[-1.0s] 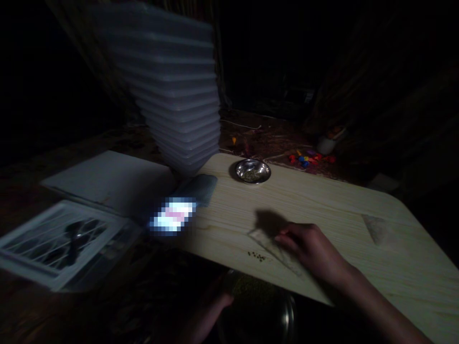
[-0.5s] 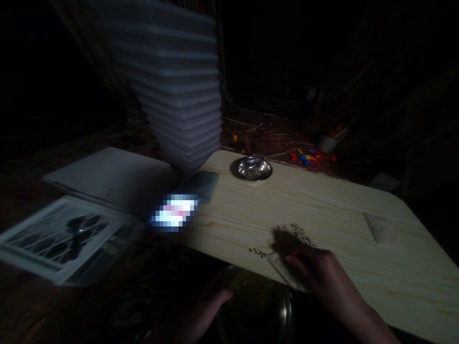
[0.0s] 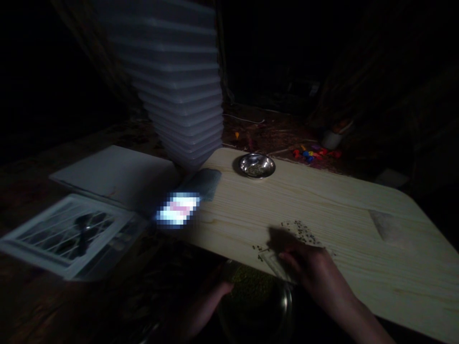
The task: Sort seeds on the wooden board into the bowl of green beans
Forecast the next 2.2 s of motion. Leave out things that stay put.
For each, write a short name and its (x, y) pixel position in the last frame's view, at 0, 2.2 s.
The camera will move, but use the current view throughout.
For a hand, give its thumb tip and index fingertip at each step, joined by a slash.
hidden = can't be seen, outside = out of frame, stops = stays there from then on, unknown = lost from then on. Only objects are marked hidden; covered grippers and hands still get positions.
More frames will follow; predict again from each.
clear plastic scraper: (281, 267) (342, 259)
right hand: (285, 255)/(281, 261) (354, 248)/(352, 249)

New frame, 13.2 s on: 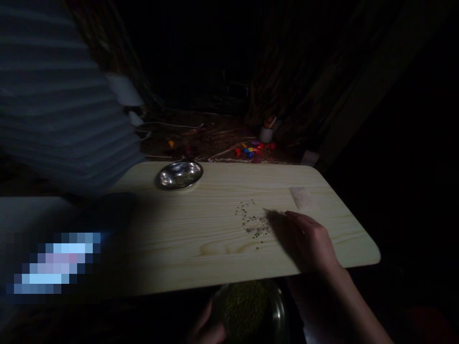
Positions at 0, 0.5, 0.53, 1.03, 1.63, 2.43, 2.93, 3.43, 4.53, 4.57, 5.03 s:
clear plastic scraper: (283, 227) (281, 246) (281, 246) (280, 260) (278, 257) (272, 252) (280, 261) (277, 260) (273, 257) (273, 257) (266, 256)
steel bowl of green beans: hidden hidden hidden (247, 321) (242, 320) (237, 314) (239, 313) (240, 312) (238, 322) (238, 322) (233, 314)
right hand: (293, 226)/(283, 216) (294, 251)/(283, 238) (297, 252)/(287, 239) (294, 275)/(282, 263) (290, 267)/(280, 252) (287, 264)/(275, 251) (293, 278)/(282, 270) (287, 275)/(277, 262) (285, 265)/(275, 257) (283, 265)/(274, 258) (278, 266)/(274, 273)

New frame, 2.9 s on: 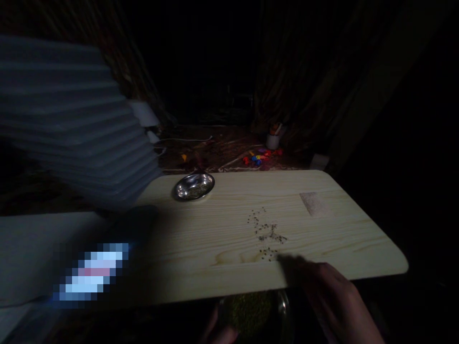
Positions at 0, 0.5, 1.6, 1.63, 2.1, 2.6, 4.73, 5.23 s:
clear plastic scraper: (296, 269) (292, 268) (288, 265) (288, 265) (281, 263) (286, 278) (304, 212) (301, 212)
steel bowl of green beans: (257, 323) (259, 322) (257, 333) (257, 333) (252, 325) (253, 329) hidden hidden
right hand: (310, 287)/(298, 278) (304, 283)/(292, 270) (301, 273)/(291, 264) (299, 272)/(290, 266) (294, 274)/(290, 281) (299, 296)/(286, 287) (308, 208)/(302, 209) (305, 208)/(300, 207)

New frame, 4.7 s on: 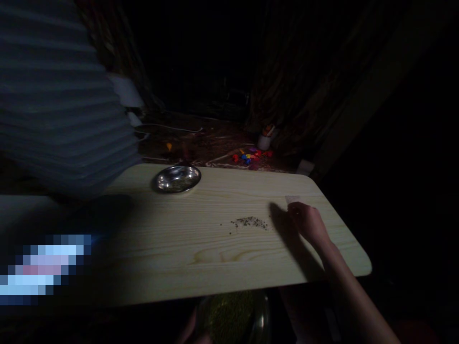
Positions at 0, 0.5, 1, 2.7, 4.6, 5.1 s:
clear plastic scraper: (288, 215) (286, 215) (288, 240) (227, 245) (237, 250) (251, 233)
right hand: (292, 212)/(286, 212) (290, 211)/(284, 210) (296, 237)/(291, 239) (235, 240)/(230, 242) (244, 244)/(242, 243) (256, 227)/(253, 228)

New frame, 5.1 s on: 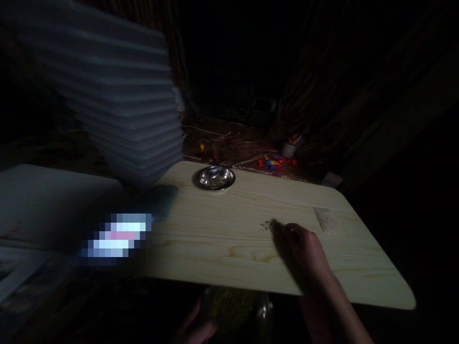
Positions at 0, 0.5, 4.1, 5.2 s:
clear plastic scraper: (281, 237) (274, 238) (265, 247) (269, 261)
pile of small seeds: (268, 226) (273, 227) (280, 227) (280, 227)
right hand: (287, 232)/(282, 232) (283, 238)/(279, 239) (273, 243)/(271, 248) (277, 255)/(274, 262)

